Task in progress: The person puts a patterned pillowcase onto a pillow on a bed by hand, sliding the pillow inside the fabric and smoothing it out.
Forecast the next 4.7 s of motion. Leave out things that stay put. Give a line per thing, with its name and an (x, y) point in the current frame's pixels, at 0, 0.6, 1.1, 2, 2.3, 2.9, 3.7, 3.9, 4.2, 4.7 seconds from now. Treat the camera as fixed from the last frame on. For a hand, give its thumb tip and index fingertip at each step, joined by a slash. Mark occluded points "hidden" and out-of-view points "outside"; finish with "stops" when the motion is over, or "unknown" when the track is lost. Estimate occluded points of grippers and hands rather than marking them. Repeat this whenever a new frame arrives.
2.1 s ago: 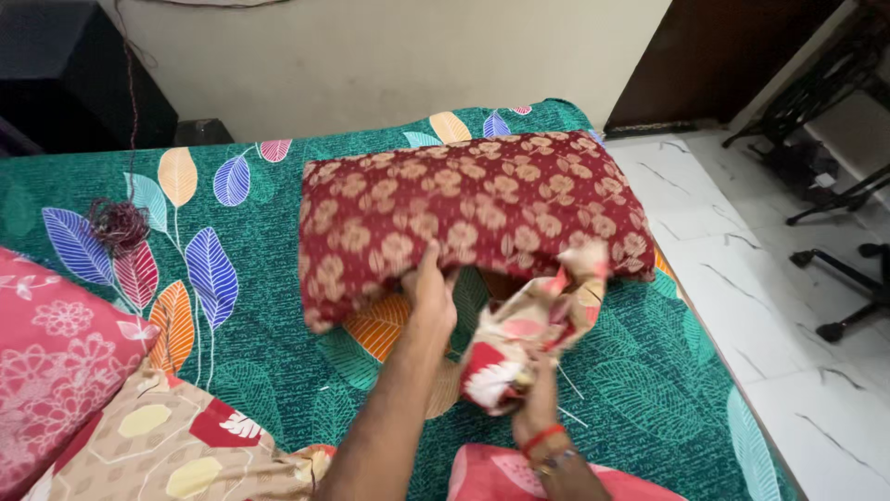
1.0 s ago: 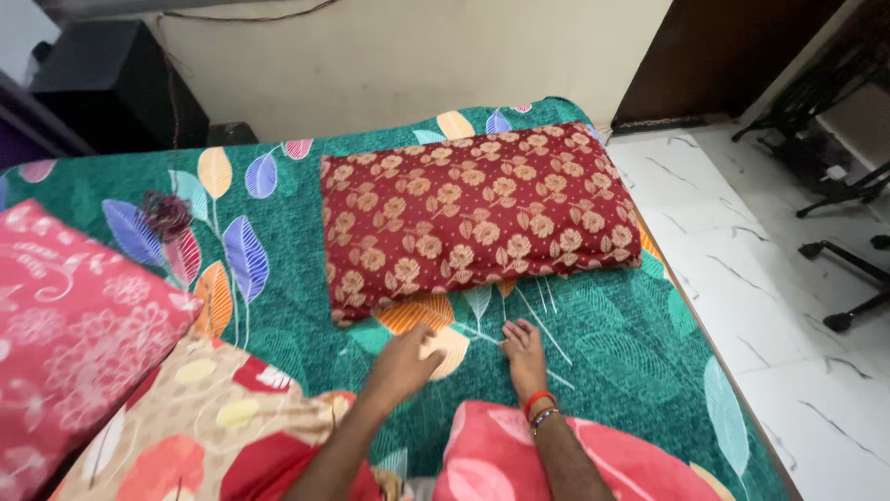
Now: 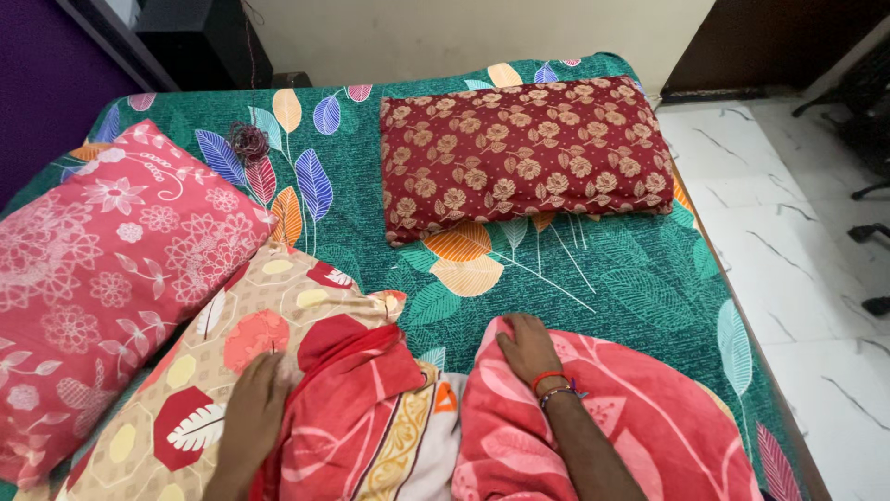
beige and red leaf-patterned pillowcase: (229, 376) (230, 364) (147, 284) (496, 311) (490, 327) (484, 329) (480, 329) (479, 327) (480, 327) (468, 324)
left hand: (290, 382)/(280, 348) (271, 435)/(252, 401) (239, 405)/(218, 384) (402, 295)/(389, 262) (352, 330)/(328, 314) (338, 333)/(316, 322) (336, 329)/(315, 319) (338, 328)/(317, 320) (338, 329)/(316, 319) (472, 376)/(489, 340)
right hand: (501, 335)/(507, 318) (504, 334)/(510, 319) (476, 329)/(487, 297) (697, 339)/(711, 343) (700, 338)/(726, 335) (698, 352)/(720, 358) (725, 358)/(715, 346) (710, 344)/(709, 357) (716, 342)/(702, 352) (730, 338)/(720, 327)

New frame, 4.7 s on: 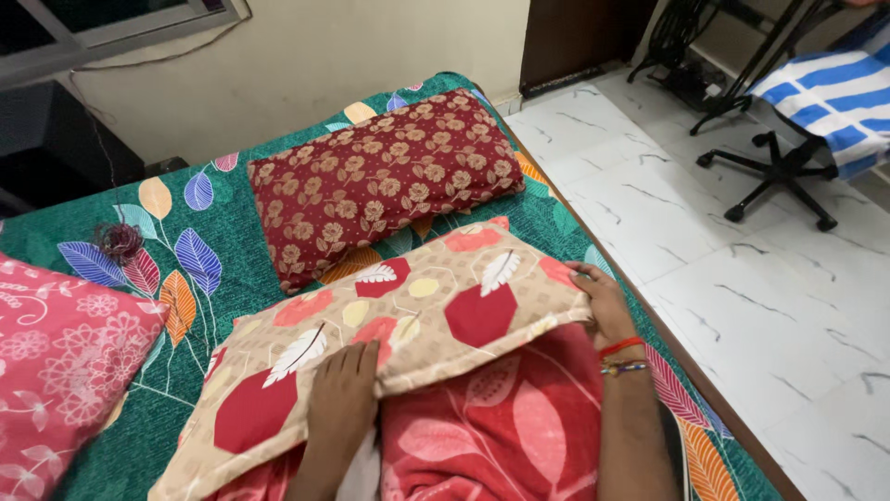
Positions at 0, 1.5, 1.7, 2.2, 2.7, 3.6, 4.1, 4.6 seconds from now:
beige and red leaf-patterned pillowcase: (382, 341) (366, 417) (369, 414) (364, 405) (372, 408) (178, 356) (355, 293) (375, 337)
maroon floral pillow: hidden hidden hidden hidden hidden hidden (446, 292) (469, 361)
left hand: (368, 382)/(372, 343) (216, 470)/(174, 443) (173, 481)/(142, 489) (138, 488)/(135, 494) outside (120, 362)/(77, 338) (435, 340)/(426, 291) (450, 379)/(431, 348)
right hand: (573, 274)/(565, 267) (529, 307)/(541, 307) (528, 305)/(539, 306) (521, 301)/(541, 311) (539, 305)/(543, 312) (466, 323)/(467, 291) (501, 259)/(510, 216) (509, 286)/(505, 245)

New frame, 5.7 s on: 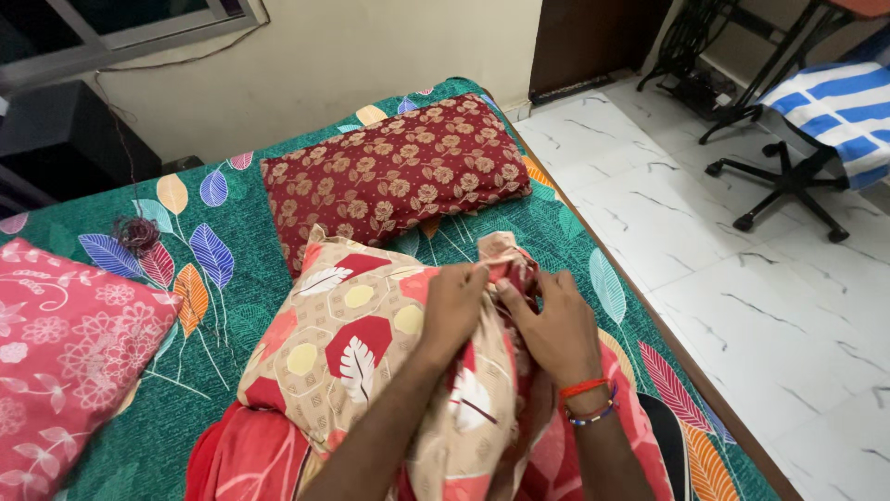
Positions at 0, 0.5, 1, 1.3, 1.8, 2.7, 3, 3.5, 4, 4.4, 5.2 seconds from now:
beige and red leaf-patterned pillowcase: (382, 355) (384, 358) (369, 351) (384, 353) (388, 375) (358, 371) (372, 350) (344, 363) (359, 370) (353, 393) (327, 357)
maroon floral pillow: (520, 327) (550, 365) (514, 318) (534, 310) (548, 328) (535, 423) (538, 405) (514, 391) (543, 406) (536, 426) (505, 426)
left hand: (482, 268)/(476, 288) (520, 290)/(534, 265) (451, 267)/(461, 257) (520, 418)/(485, 362) (467, 487)/(460, 483) (519, 364)/(510, 347) (538, 281)/(536, 276) (429, 280)/(435, 278) outside/(489, 429) outside/(475, 454) (412, 399)/(406, 358)
right hand: (507, 291)/(531, 289) (536, 300)/(542, 302) (568, 295)/(560, 296) (551, 288)/(544, 280) (538, 312)/(560, 305) (533, 367)/(584, 332) (544, 376)/(572, 328) (554, 398)/(566, 340) (566, 395)/(608, 353) outside/(593, 455) (537, 447)/(582, 377)

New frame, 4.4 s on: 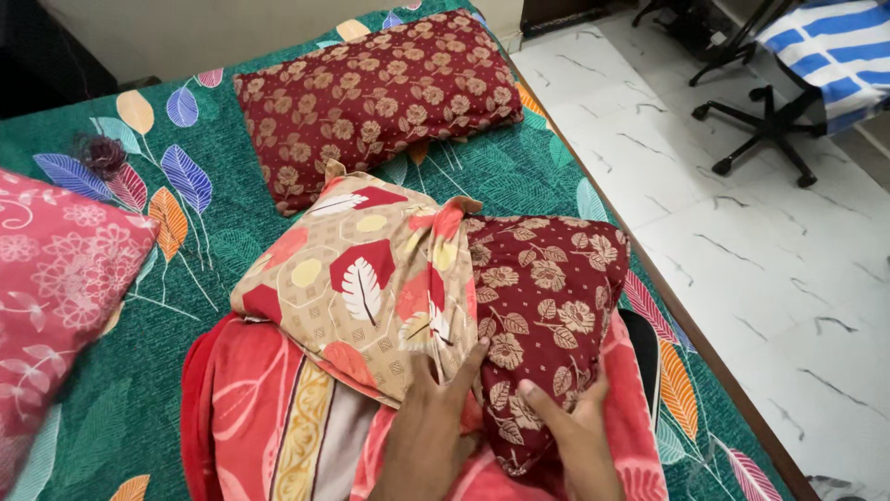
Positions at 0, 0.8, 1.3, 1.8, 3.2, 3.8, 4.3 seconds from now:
beige and red leaf-patterned pillowcase: (364, 285) (338, 250) (336, 237) (331, 240) (353, 189) (346, 215) (341, 201)
maroon floral pillow: (540, 320) (515, 312) (507, 307) (506, 317) (506, 316) (518, 294) (505, 265)
left hand: (470, 436)/(482, 341) (423, 291)/(416, 254) (467, 202)/(467, 199) (410, 177)/(410, 179) (318, 267)/(322, 243) (450, 183)/(450, 174) (431, 155)/(423, 161)
right hand: (528, 384)/(589, 346) (545, 329)/(592, 267) (454, 234)/(483, 203) (456, 255)/(485, 244) (425, 304)/(433, 284) (448, 189)/(479, 183) (444, 198)/(453, 189)

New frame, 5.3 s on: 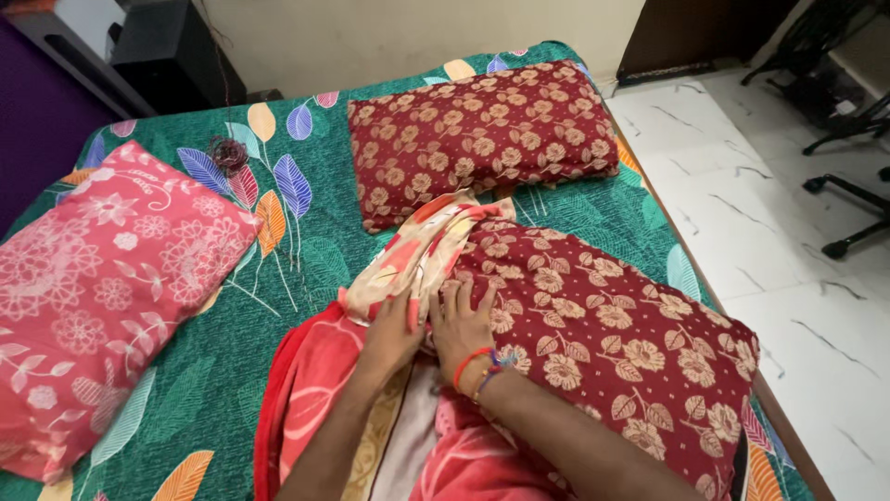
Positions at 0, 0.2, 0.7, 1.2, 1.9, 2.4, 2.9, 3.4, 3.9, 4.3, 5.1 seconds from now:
beige and red leaf-patterned pillowcase: (414, 255) (403, 255) (421, 203) (409, 201) (359, 210) (334, 235) stops
maroon floral pillow: (591, 348) (589, 343) (565, 338) (541, 333) (526, 312) (546, 332) (539, 346) (538, 259) (516, 286) (523, 279) (523, 267)
left hand: (423, 325)/(407, 287) (428, 336)/(417, 286) (330, 267)/(336, 243) (355, 251)/(341, 208) (343, 186)/(335, 194) (411, 270)/(382, 245) (399, 271)/(378, 297) (373, 232)/(362, 241) (394, 257)/(375, 257) (386, 252)/(377, 262) (422, 259)/(394, 241)
right hand: (436, 346)/(438, 286) (445, 322)/(443, 293) (481, 344)/(474, 332) (489, 370)/(475, 348) (488, 386)/(477, 369) (480, 364)/(486, 325) (665, 352)/(745, 359) (696, 212)/(723, 187) (644, 267)/(686, 268) (670, 258)/(687, 256) (523, 292)/(540, 252)

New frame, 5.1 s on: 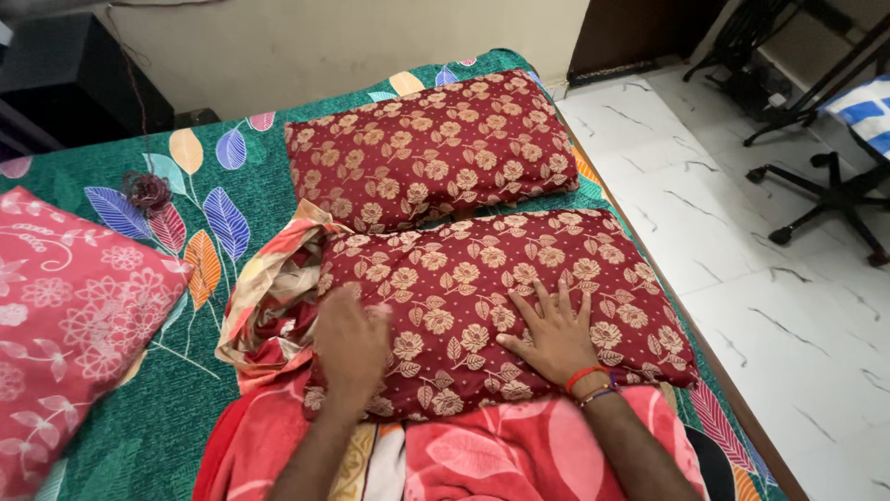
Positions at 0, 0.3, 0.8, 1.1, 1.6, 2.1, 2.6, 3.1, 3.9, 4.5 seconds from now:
maroon floral pillow: (498, 309) (498, 304) (501, 296) (501, 292) (498, 293) (502, 293) (499, 299) (488, 286) (492, 290) (496, 286)
left hand: (385, 311)/(353, 290) (456, 340)/(436, 295) (457, 318)/(442, 279) (459, 317)/(440, 277) (413, 389)/(390, 312) (416, 373)/(391, 299) (494, 357)/(477, 310) (522, 312)/(508, 282) (441, 308)/(432, 282) (411, 287)/(395, 260)
right hand: (500, 339)/(515, 290) (489, 351)/(498, 293) (485, 324)/(496, 280) (486, 321)/(497, 277) (436, 376)/(439, 299) (436, 351)/(442, 284) (524, 364)/(539, 311) (527, 315)/(537, 282) (512, 320)/(519, 292) (416, 299)/(425, 255)

